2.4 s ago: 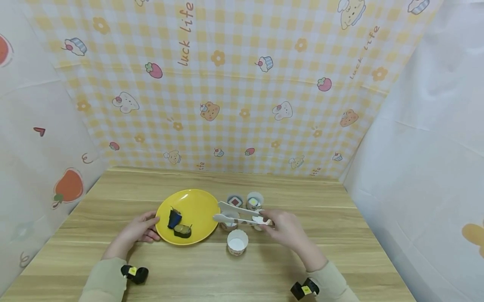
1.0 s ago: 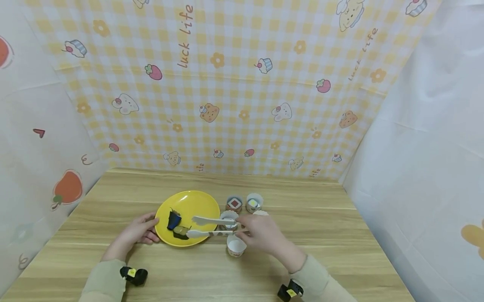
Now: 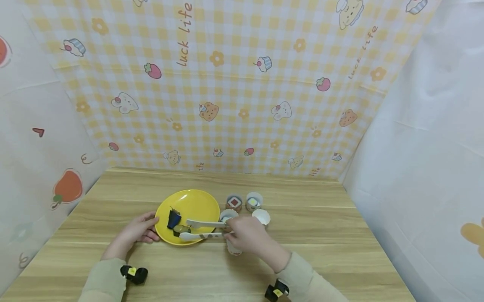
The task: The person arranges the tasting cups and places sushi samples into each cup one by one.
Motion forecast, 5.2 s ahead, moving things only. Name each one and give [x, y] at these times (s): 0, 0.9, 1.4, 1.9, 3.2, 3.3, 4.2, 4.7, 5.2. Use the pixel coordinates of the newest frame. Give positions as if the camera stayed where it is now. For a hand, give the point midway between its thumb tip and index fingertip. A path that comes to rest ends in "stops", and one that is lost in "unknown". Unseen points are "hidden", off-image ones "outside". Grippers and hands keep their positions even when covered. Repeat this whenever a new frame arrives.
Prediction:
white serving tongs: [209, 231] [206, 231] [206, 231] [207, 231] [215, 225] [216, 224] [225, 219] [230, 217] [240, 215]
sushi piece with yellow-green topping: [181, 230] [181, 230] [181, 230] [180, 230] [189, 223] [192, 222] [200, 216] [205, 214] [214, 211]
right hand: [224, 237] [221, 239] [220, 237] [221, 237] [231, 231] [232, 230] [242, 226] [248, 227] [257, 224]

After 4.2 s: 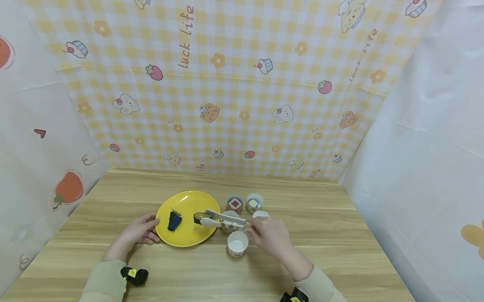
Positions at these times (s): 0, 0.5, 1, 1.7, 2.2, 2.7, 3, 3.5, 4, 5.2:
white serving tongs: [226, 221] [231, 218] [241, 217] [251, 215] [260, 215] [269, 216] [274, 217] [280, 218] [283, 219] [285, 223]
sushi piece with yellow-green topping: [201, 217] [205, 215] [215, 212] [225, 210] [234, 208] [244, 207] [249, 207] [255, 209] [258, 210] [260, 214]
right hand: [243, 228] [249, 228] [257, 225] [269, 226] [278, 224] [287, 225] [292, 226] [299, 228] [303, 230] [304, 234]

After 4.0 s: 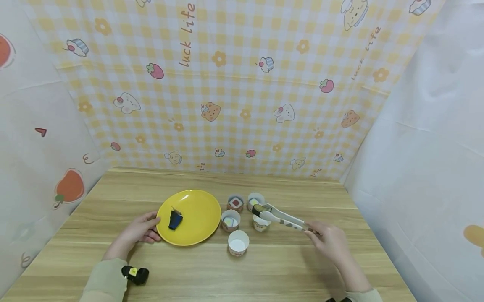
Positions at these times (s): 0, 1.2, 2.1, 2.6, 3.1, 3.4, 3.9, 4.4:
white serving tongs: [284, 219] [286, 223] [286, 222] [286, 220] [283, 218] [280, 217] [275, 213] [267, 210]
right hand: [304, 230] [305, 234] [303, 233] [303, 232] [300, 230] [297, 229] [292, 224] [282, 221]

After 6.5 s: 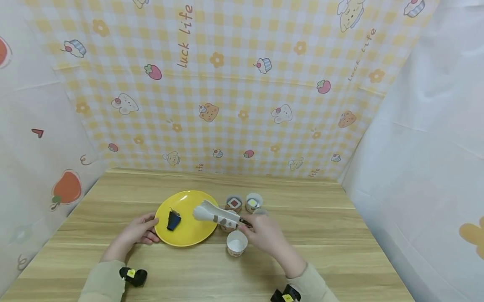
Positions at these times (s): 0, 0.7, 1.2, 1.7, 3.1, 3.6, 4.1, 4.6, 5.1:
white serving tongs: [221, 216] [210, 221] [205, 223] [200, 223] [193, 216] [191, 217] stops
right hand: [235, 224] [226, 231] [222, 232] [215, 230] [207, 223] [203, 225] stops

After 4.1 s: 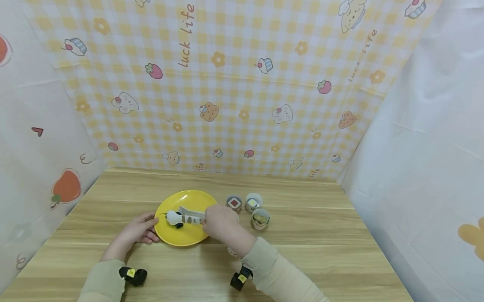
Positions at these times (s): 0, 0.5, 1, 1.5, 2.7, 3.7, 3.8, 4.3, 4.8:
white serving tongs: [191, 217] [191, 217] [190, 218] [192, 217] [201, 214] [218, 214] [220, 214] [230, 214] [240, 216]
dark seaweed cone sushi: [176, 220] [177, 220] [177, 220] [178, 219] [185, 216] [197, 214] [199, 214] [208, 214] [216, 215]
right hand: [203, 226] [204, 227] [204, 226] [206, 224] [218, 221] [236, 220] [239, 220] [249, 221] [258, 222]

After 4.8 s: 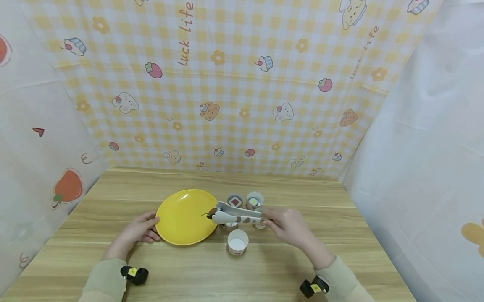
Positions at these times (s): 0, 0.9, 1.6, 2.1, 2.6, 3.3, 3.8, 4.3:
white serving tongs: [240, 216] [256, 226] [258, 234] [258, 236] [258, 238] [261, 234] [262, 233] [265, 230]
dark seaweed cone sushi: [216, 215] [232, 225] [235, 233] [236, 236] [237, 237] stops
right hand: [259, 221] [276, 231] [279, 236] [277, 239] [278, 240] [279, 239] [280, 238] [283, 236]

